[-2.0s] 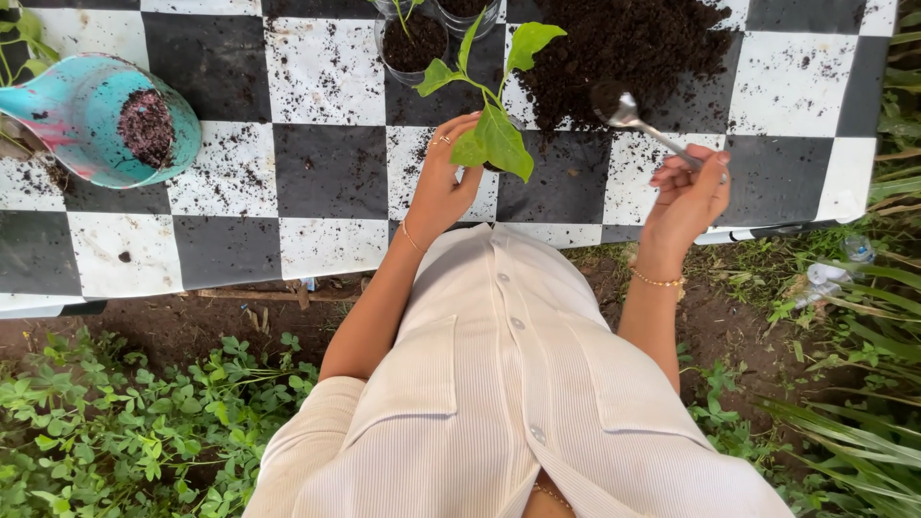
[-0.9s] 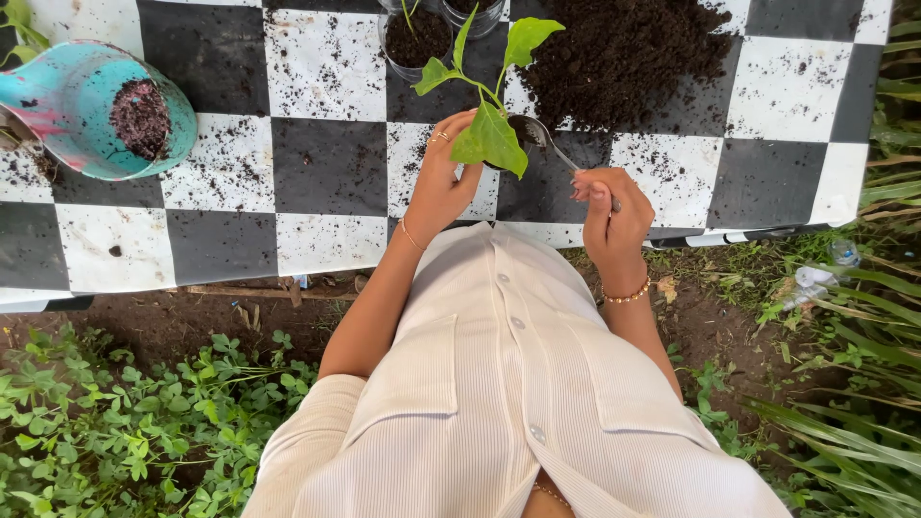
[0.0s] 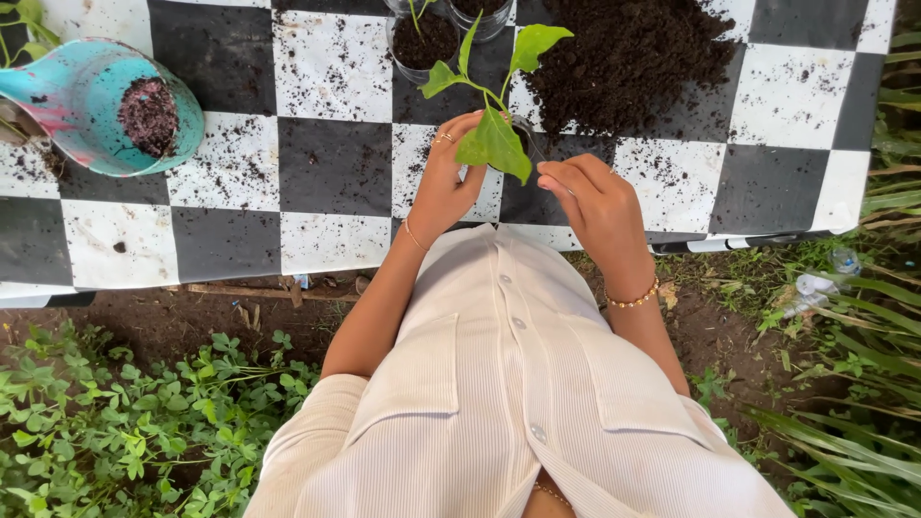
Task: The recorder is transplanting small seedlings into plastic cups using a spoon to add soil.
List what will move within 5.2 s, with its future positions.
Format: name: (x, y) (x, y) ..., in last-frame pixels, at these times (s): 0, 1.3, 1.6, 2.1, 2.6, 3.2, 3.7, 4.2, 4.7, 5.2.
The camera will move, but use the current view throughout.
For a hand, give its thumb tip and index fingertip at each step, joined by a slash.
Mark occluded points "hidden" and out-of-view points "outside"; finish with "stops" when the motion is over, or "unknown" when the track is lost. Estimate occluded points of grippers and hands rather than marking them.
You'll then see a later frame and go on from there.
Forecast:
metal spoon: (538, 155) (559, 157) (550, 157) (535, 157) stops
right hand: (546, 178)/(541, 168) (579, 183)/(572, 179) (563, 179)/(556, 180) (556, 175)/(546, 174) (558, 172)/(551, 175) (562, 175)/(551, 175) (556, 174)/(546, 173) stops

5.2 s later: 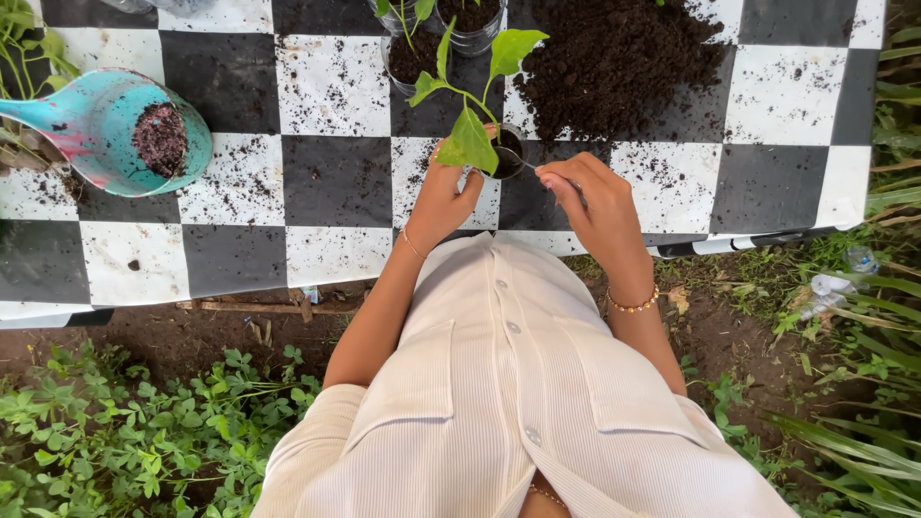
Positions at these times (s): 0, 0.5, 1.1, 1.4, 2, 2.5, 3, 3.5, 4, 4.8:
metal spoon: (527, 164) (537, 166) (570, 178) (612, 187) (643, 196) (648, 199) (649, 192) (632, 169) (608, 144) (612, 144)
clear plastic cup with soil and a large-leaved seedling: (499, 154) (517, 156) (606, 149) (599, 139) (614, 106) stops
left hand: (471, 168)/(498, 133) (473, 169)/(499, 131) (488, 173)/(511, 130) (490, 167)/(488, 105) (486, 178)/(493, 125) (481, 176)/(483, 123) (482, 173)/(480, 119) (470, 168)/(455, 125) (484, 170)/(457, 112) (489, 163)/(461, 108)
right hand: (551, 175)/(538, 172) (563, 175)/(549, 170) (595, 192)/(578, 179) (657, 209)/(633, 199) (700, 222)/(670, 211) (700, 224)/(672, 214) (700, 215)/(671, 207) (661, 184)/(645, 181) (638, 163)/(620, 151) (649, 170)/(629, 156)

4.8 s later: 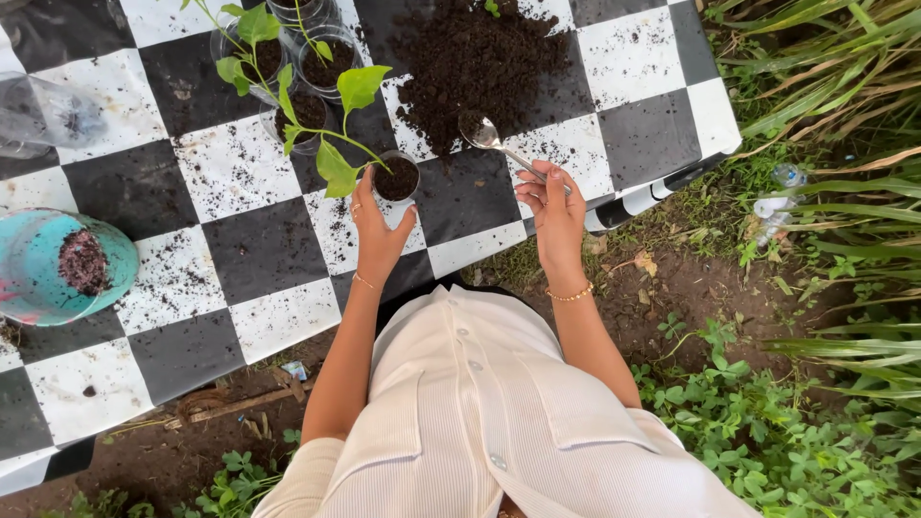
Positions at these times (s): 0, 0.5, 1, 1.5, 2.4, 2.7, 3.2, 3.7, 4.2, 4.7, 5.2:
metal spoon: (515, 157) (472, 174) (413, 207) (451, 191) (479, 188) (471, 187) hidden hidden hidden hidden hidden
clear plastic cup with soil and a large-leaved seedling: (396, 178) (369, 197) (345, 216) (303, 241) (335, 226) (370, 220) (358, 209) (352, 162) (364, 146) (305, 140) (305, 140)
left hand: (413, 205)/(371, 164) (418, 205)/(377, 170) (419, 207)/(377, 183) (394, 219)/(350, 193) (392, 216)/(344, 191) (412, 223)/(374, 189) (403, 217)/(360, 179) (389, 163)/(347, 125) (397, 154)/(355, 114) (304, 186)/(266, 156) (220, 246)/(174, 227)
right hand: (556, 172)/(535, 163) (517, 186)/(493, 177) (447, 239)/(421, 228) (487, 204)/(475, 193) (503, 200)/(493, 195) (496, 198)/(483, 197) (439, 198)/(417, 188) (393, 197)/(381, 167) (397, 198)/(387, 167) (388, 197)/(363, 184) (319, 216)/(295, 213)

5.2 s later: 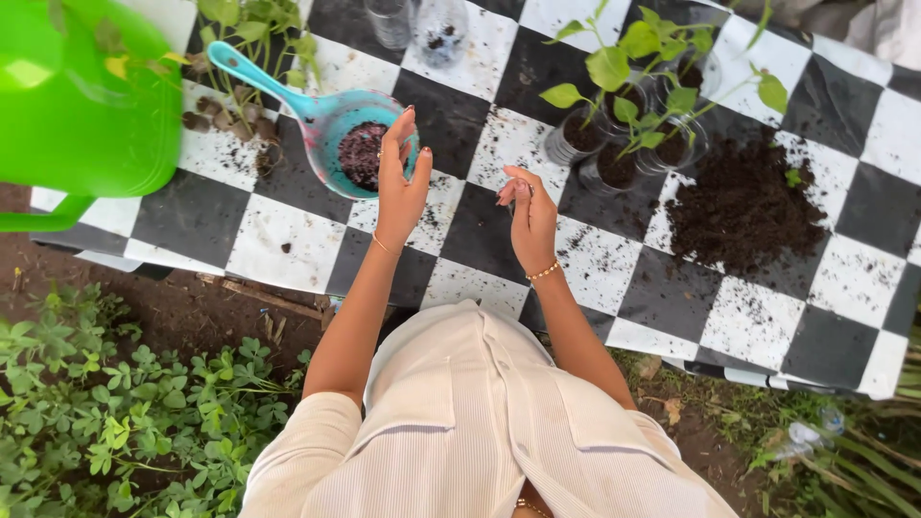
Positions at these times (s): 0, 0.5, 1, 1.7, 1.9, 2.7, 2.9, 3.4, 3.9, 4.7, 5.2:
metal spoon: hidden (417, 157) (407, 137) hidden hidden (492, 84) (538, 148) (632, 279) (680, 308) (656, 277) (670, 291)
clear plastic cup without a plant: (389, 19) (389, 19) (389, 19) outside outside (425, 37) (483, 101) (568, 230) (586, 257) (578, 252) (586, 255)
left hand: (427, 148)/(410, 110) (329, 147)/(307, 113) (321, 128)/(305, 93) (406, 9)/outside (426, 18)/outside (445, 70)/(406, 10) (503, 131)/(474, 66) (569, 262)/(573, 207) (586, 285)/(592, 235) (582, 276)/(584, 227) (589, 280)/(593, 229)
right hand: (523, 182)/(505, 167) (445, 157)/(418, 138) (454, 108)/(422, 96) (468, 0)/(450, 4) outside (495, 104)/(459, 63) (536, 156)/(506, 135) (643, 285)/(636, 272) (694, 331)/(685, 317) (670, 294)/(665, 277) (690, 325)/(681, 304)

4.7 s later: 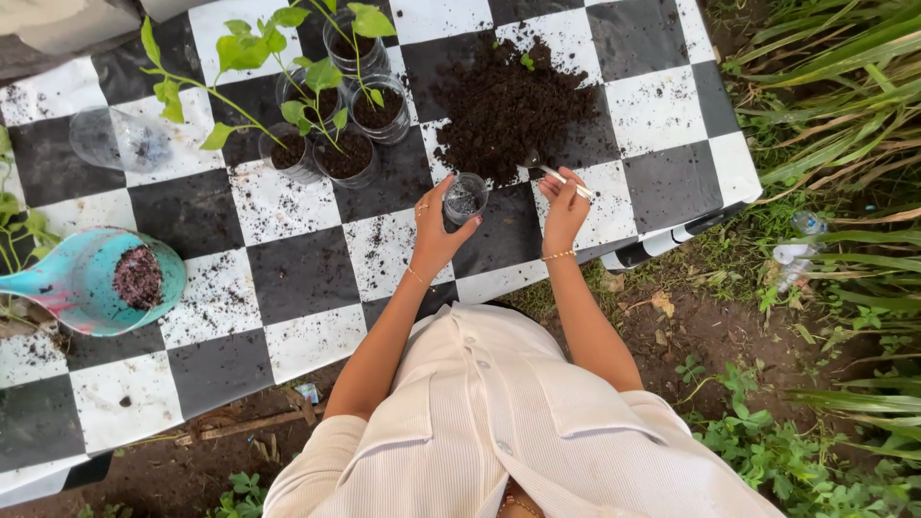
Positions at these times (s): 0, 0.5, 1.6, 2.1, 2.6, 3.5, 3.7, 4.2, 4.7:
metal spoon: (554, 174) (561, 179) (555, 201) (529, 171) (520, 170) (515, 180) (551, 176) (530, 160) (531, 162)
clear plastic cup without a plant: (463, 199) (468, 196) (458, 186) (449, 188) stops
left hand: (480, 217)/(452, 174) (484, 217)/(459, 171) (475, 205)/(446, 164) (467, 204)/(435, 167) stops
right hand: (575, 180)/(563, 169) (597, 197)/(579, 183) (582, 204)/(566, 206) (539, 169)/(526, 166) (546, 178)/(531, 169) (535, 195)/(521, 182) (570, 189)/(561, 176) (545, 162)/(535, 155) (550, 167)/(538, 156)

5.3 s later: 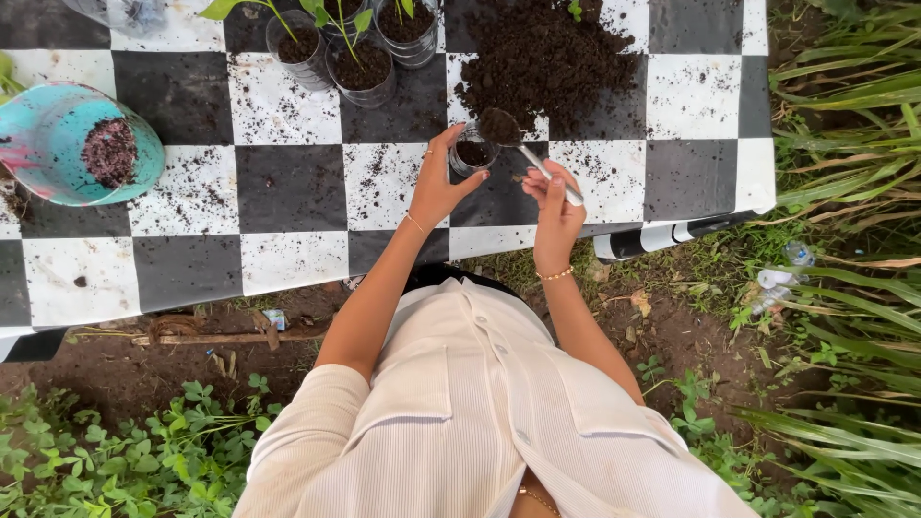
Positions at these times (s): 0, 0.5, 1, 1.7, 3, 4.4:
metal spoon: (531, 157) (506, 165) (478, 158) (354, 182) (309, 139) (291, 113)
clear plastic cup without a plant: (473, 150) (473, 150) (455, 155) (246, 224) (151, 248) (151, 248)
left hand: (487, 170)/(463, 122) (488, 169)/(463, 121) (478, 171)/(464, 125) (357, 194)/(308, 160) (186, 204)/(170, 193) (244, 190)/(210, 179)
right hand: (558, 177)/(547, 161) (524, 196)/(508, 178) (493, 177)/(481, 164) (359, 181)/(344, 177) (324, 114)/(320, 85) (208, 170)/(197, 160)

